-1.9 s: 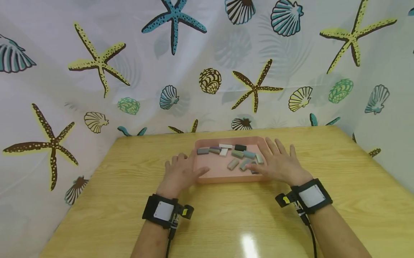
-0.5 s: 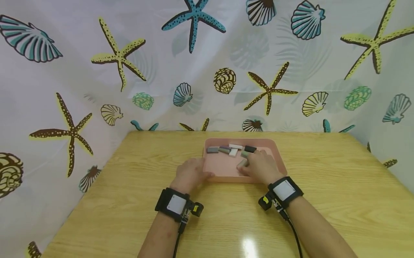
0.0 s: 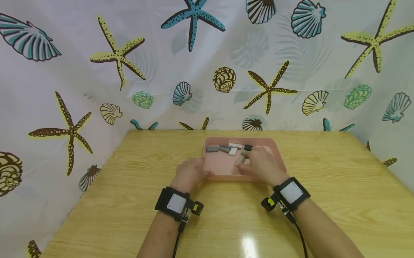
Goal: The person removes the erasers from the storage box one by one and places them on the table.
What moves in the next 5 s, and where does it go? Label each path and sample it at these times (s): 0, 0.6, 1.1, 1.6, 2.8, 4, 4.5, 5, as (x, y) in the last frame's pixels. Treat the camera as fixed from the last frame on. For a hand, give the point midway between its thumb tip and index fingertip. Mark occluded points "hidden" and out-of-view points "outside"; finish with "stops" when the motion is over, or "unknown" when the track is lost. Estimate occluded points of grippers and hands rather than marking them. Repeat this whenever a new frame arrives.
beige eraser: (239, 161) (229, 176) (218, 196) (217, 201) stops
gray-green eraser: (255, 165) (255, 165) (255, 165) (255, 165) (254, 164) (248, 164) (240, 178) (235, 190)
right hand: (239, 162) (232, 176) (222, 194) (221, 198) (251, 162) (246, 163) (239, 176) (234, 188)

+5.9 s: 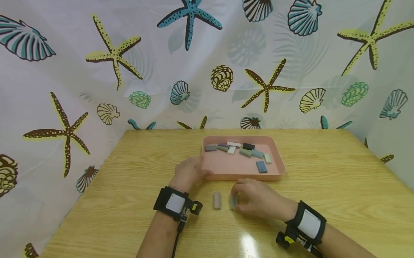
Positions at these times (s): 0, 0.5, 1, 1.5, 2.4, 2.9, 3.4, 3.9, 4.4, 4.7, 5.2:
blue eraser: (261, 166) (261, 166) (261, 166) (260, 166) (259, 163) (255, 164) (251, 181) (250, 197) (250, 201) stops
right hand: (234, 199) (239, 183) (253, 167) (259, 166) (256, 164) (252, 166) (249, 182) (247, 197) (246, 200) (246, 189) (262, 162)

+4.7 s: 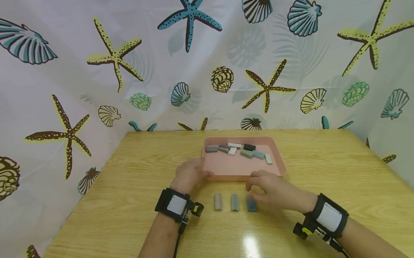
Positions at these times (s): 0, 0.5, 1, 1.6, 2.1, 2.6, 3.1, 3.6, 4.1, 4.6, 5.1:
pale mint eraser: (268, 159) (268, 159) (269, 159) (269, 159) (268, 160) (265, 164) (263, 179) (266, 195) (266, 204) stops
right hand: (247, 190) (262, 162) (265, 160) (266, 160) (265, 159) (261, 164) (260, 178) (263, 193) (263, 204) (259, 188) (255, 167)

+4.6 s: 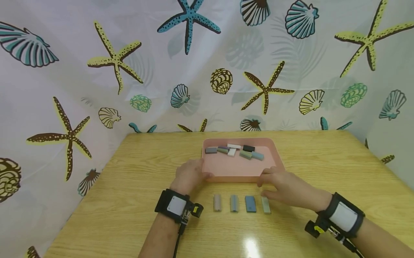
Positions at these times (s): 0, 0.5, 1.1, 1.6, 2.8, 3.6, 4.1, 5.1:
olive green eraser: (245, 154) (245, 154) (245, 154) (244, 154) (249, 153) (255, 161) (264, 173) (277, 197)
right hand: (259, 188) (254, 168) (250, 154) (242, 152) (245, 151) (254, 163) (263, 173) (273, 196)

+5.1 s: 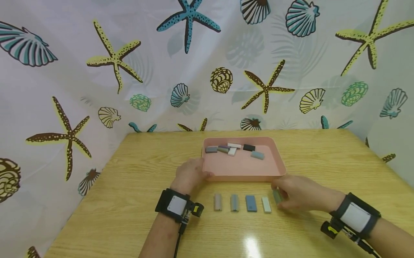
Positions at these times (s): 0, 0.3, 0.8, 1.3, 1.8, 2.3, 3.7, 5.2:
light blue eraser: (257, 155) (257, 155) (257, 155) (257, 155) (256, 154) (255, 154) (268, 165) (292, 199)
right hand: (274, 196) (270, 192) (265, 166) (257, 153) (251, 148) (252, 152) (266, 164) (290, 196)

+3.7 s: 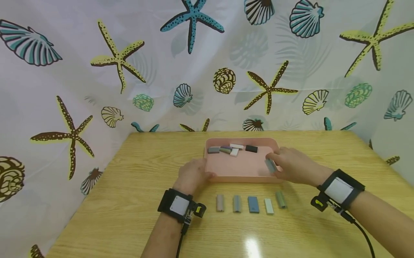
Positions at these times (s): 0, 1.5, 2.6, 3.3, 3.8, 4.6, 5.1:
light blue eraser: (271, 166) (295, 200) stops
right hand: (268, 165) (293, 198) (266, 164) (253, 154) (253, 148) (251, 150) (249, 150)

